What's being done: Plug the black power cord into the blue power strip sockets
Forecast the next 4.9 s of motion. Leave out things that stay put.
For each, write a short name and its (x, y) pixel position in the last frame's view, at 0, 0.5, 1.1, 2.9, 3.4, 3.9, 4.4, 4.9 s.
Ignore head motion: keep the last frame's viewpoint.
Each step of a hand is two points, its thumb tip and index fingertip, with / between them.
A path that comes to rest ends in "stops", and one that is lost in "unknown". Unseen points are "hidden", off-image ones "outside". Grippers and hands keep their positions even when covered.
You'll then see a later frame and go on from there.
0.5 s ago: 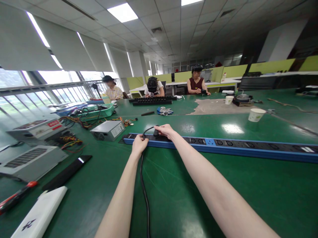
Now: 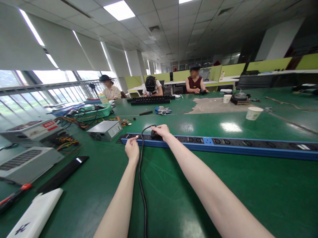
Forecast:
black power cord: (140, 172) (140, 173) (139, 173) (145, 171) (163, 167) (193, 135) (171, 171) (169, 176)
left hand: (136, 140)/(138, 139) (137, 141)/(138, 139) (137, 141)/(138, 138) (138, 140)/(139, 137) (187, 130)/(185, 127) (201, 137)/(196, 137) (187, 150)/(186, 157) (175, 149)/(176, 137)
right hand: (151, 127)/(155, 132) (151, 129)/(156, 132) (152, 125)/(155, 129) (171, 122)/(171, 125) (198, 133)/(195, 130) (197, 120)/(195, 122) (187, 134)/(188, 133) (184, 137)/(184, 134)

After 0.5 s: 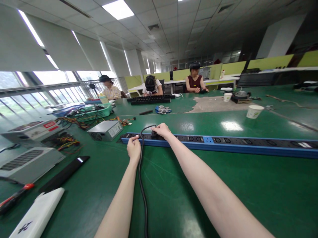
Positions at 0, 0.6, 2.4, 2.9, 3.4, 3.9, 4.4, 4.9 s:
black power cord: (140, 172) (140, 173) (145, 170) (162, 166) (192, 134) (170, 170) (169, 175) (168, 173)
left hand: (137, 140)/(138, 138) (137, 141)/(138, 138) (137, 140)/(139, 137) (186, 129)/(184, 126) (200, 136)/(195, 136) (187, 149)/(186, 156) (175, 148)/(176, 136) (174, 148)/(177, 137)
right hand: (151, 128)/(155, 131) (151, 125)/(155, 129) (171, 121)/(171, 125) (197, 132)/(195, 129) (196, 118)/(194, 120) (186, 133)/(188, 132) (183, 136)/(184, 133) (184, 133)/(186, 130)

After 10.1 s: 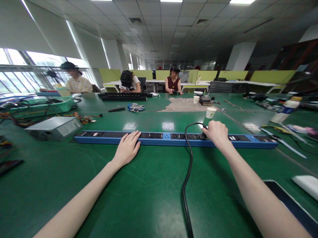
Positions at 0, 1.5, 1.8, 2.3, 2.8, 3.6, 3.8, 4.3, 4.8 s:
black power cord: (189, 171) (190, 170) (190, 169) (190, 169) (200, 174) (203, 174) (205, 174) (230, 175) (251, 181)
left hand: (140, 142)/(143, 133) (190, 136)/(188, 132) (189, 136)/(188, 133) (193, 138)/(194, 132) (197, 145)/(200, 137) (194, 146)/(199, 137) stops
right hand: (204, 128)/(210, 128) (203, 129)/(207, 129) (204, 128)/(209, 130) (214, 117)/(219, 118) (234, 127)/(236, 127) (224, 137)/(224, 133) (224, 136)/(223, 133) (247, 121)/(250, 119) (250, 135)/(252, 134)

